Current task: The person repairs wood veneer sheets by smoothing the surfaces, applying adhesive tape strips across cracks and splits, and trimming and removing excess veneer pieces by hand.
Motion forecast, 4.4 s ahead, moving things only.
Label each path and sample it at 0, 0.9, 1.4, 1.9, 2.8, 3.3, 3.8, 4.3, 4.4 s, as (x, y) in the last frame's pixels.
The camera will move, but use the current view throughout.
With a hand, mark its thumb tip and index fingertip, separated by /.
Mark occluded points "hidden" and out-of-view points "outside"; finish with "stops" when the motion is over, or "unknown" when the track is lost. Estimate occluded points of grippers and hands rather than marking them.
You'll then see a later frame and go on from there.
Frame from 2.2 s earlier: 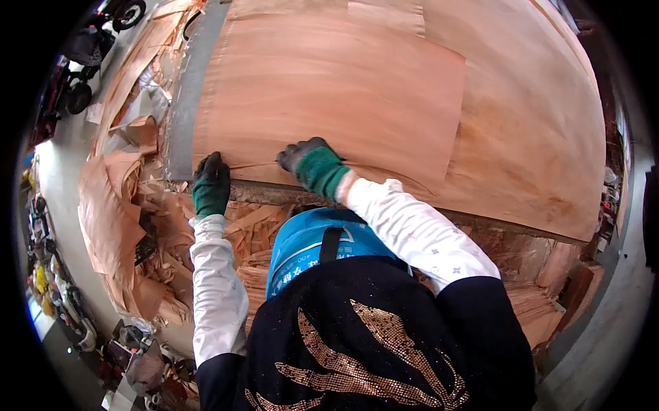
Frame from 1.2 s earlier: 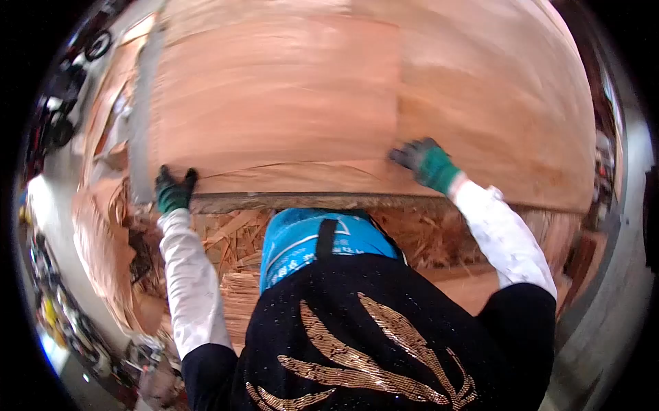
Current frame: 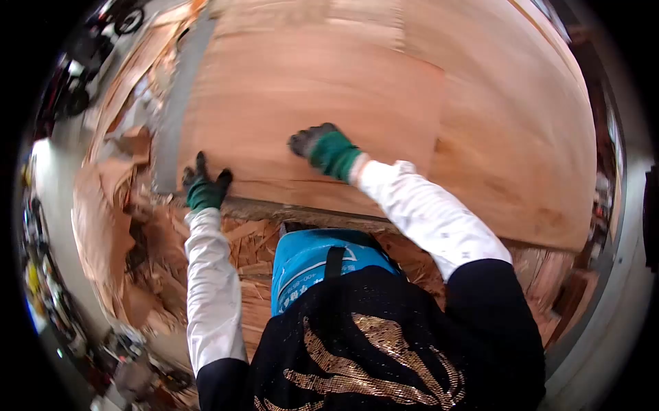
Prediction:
utility knife: hidden hidden (327, 117) (272, 157) (272, 160) (266, 154) (282, 154) hidden hidden
thin veneer sliver: hidden hidden hidden hidden (232, 191) (201, 202) hidden hidden hidden
left hand: (226, 175)/(198, 153) (224, 170)/(197, 151) (228, 172)/(192, 162) (227, 172)/(191, 163) (179, 251)/(177, 250) (166, 217)/(165, 214) (133, 220)/(129, 219) (170, 86)/(169, 90) (170, 88)/(172, 91)
right hand: (305, 151)/(298, 145) (427, 216)/(425, 202) (331, 137)/(325, 131) (280, 159)/(273, 151) (281, 167)/(272, 153) (274, 170)/(271, 154) (285, 165)/(284, 154) (212, 122)/(210, 112) (201, 111)/(200, 103)

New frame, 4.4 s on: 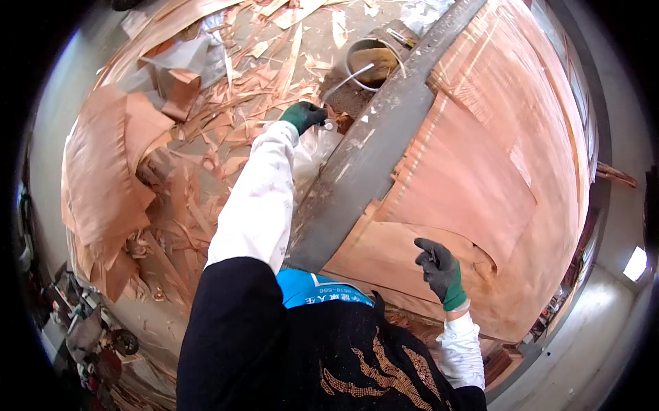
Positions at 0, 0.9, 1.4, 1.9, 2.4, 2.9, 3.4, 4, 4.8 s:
utility knife: hidden hidden hidden (365, 54) (437, 65) hidden hidden hidden hidden
long white perforated tape strip: (347, 79) (311, 91) (366, 102) (354, 81) (372, 63) (531, 214) (468, 262) (416, 313) (407, 282)
left hand: (325, 113)/(313, 107) (172, 119)/(168, 119) (355, 93)/(366, 88) (344, 70)/(349, 70) (367, 81)/(368, 58) (425, 89)/(432, 59) (426, 350)/(455, 324) (399, 364)/(397, 360) (453, 322)/(455, 311)
right hand: (424, 259)/(421, 243) (361, 118)/(362, 120) (382, 87)/(380, 92) (371, 59)/(373, 59) (400, 41)/(401, 44) (552, 279)/(553, 279) (454, 364)/(466, 350) (453, 302)/(456, 297) (450, 318)/(457, 311)

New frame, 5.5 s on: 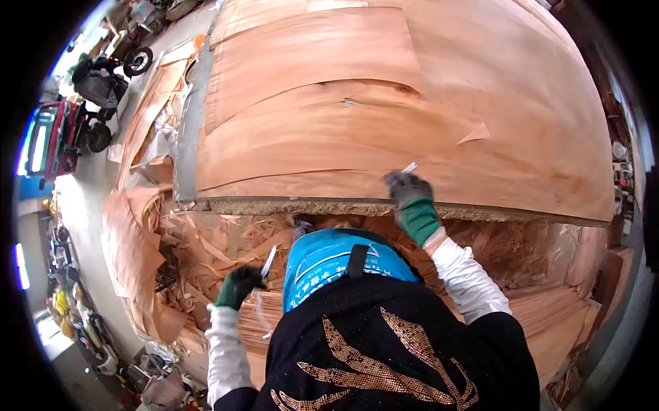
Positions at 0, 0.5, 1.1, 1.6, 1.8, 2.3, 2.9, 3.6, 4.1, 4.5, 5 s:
utility knife: hidden hidden (410, 198) (409, 188) (393, 172) (321, 154) (285, 164) (249, 175) (246, 163) (264, 174) (415, 86)
long white perforated tape strip: (265, 272) (345, 176) (349, 188) (329, 156) (329, 160) (276, 198) (218, 190) (209, 215) (181, 188) (210, 183) (362, 171)
left hand: (259, 280)/(262, 276) (332, 199)/(336, 190) (344, 195)/(343, 181) (331, 158)/(328, 147) (318, 165)/(317, 157) (254, 163)/(252, 158) (208, 204)/(207, 197) (188, 186)/(192, 180) (168, 197)/(171, 196) (173, 195)/(180, 178) (418, 184)/(396, 193)
right hand: (397, 194)/(387, 179) (376, 205)/(363, 197) (363, 190)/(355, 175) (359, 170)/(355, 154) (343, 165)/(337, 147) (275, 158)/(265, 146) (234, 176)/(226, 167) (215, 187)/(210, 180) (212, 181)/(205, 172) (220, 192)/(217, 184) (415, 95)/(414, 75)

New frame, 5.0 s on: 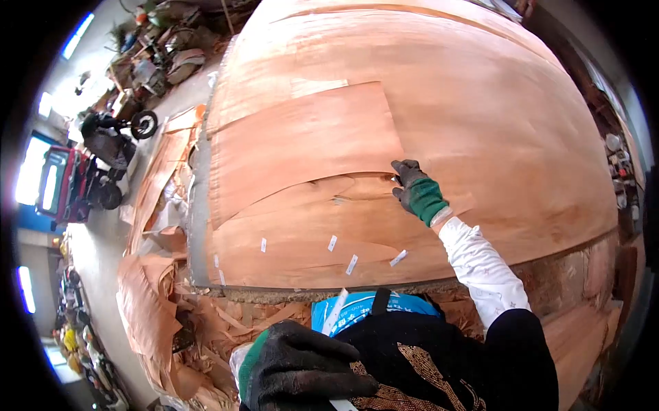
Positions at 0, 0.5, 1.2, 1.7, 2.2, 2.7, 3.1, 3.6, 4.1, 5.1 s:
rectangular veneer sheet: (304, 139) (301, 146) (308, 124) (325, 134) (299, 91) (308, 101) (312, 110) (311, 116) (308, 151) (292, 197)
utility knife: (396, 179) (439, 173) hidden hidden hidden hidden hidden hidden hidden hidden
long white perforated tape strip: (336, 313) (348, 293) stops
left hand: (342, 374)/(337, 369) (306, 280)/(310, 244) (245, 145)/(253, 139) (252, 134)/(257, 129) (225, 105)/(235, 87) (334, 165)/(329, 149) (302, 136)/(316, 137) (271, 128)/(272, 127) (278, 178)/(280, 181) (248, 231)/(238, 223)
right hand: (398, 187)/(395, 166) (397, 170)/(396, 166) (406, 124)/(399, 119) (393, 103)/(394, 101) (408, 77)/(397, 63) (374, 90)/(367, 84) (385, 134)/(376, 124) (390, 145)/(382, 132) (394, 167)/(387, 158) (367, 122)/(362, 117)

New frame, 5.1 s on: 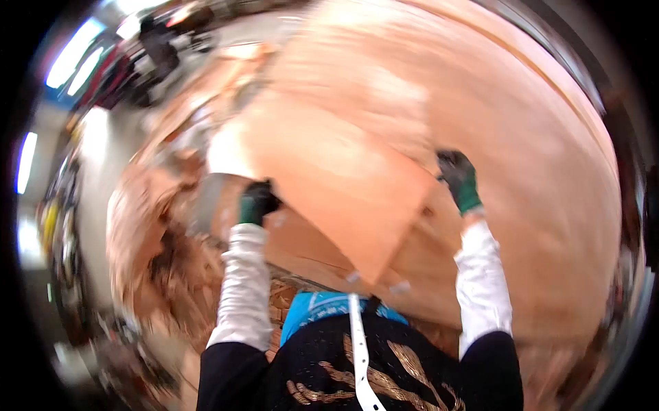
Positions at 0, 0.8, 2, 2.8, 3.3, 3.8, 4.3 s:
rectangular veneer sheet: (329, 180) (318, 148) (328, 137) (349, 57) (335, 81) (346, 80) (349, 86)
utility knife: hidden (444, 291) (403, 270) (321, 198) (319, 191) hidden hidden
left hand: (277, 201)/(271, 189) (287, 174)/(283, 174) (287, 151)/(289, 156) (216, 133)/(229, 132) (159, 242)/(159, 240) (146, 174)/(147, 173) (160, 151)/(161, 153)
right hand: (443, 159)/(440, 152) (428, 252)/(420, 246) (401, 226)/(402, 225) (338, 155)/(337, 156) (328, 144)/(328, 147) (322, 88)/(324, 86) (248, 63)/(247, 62)

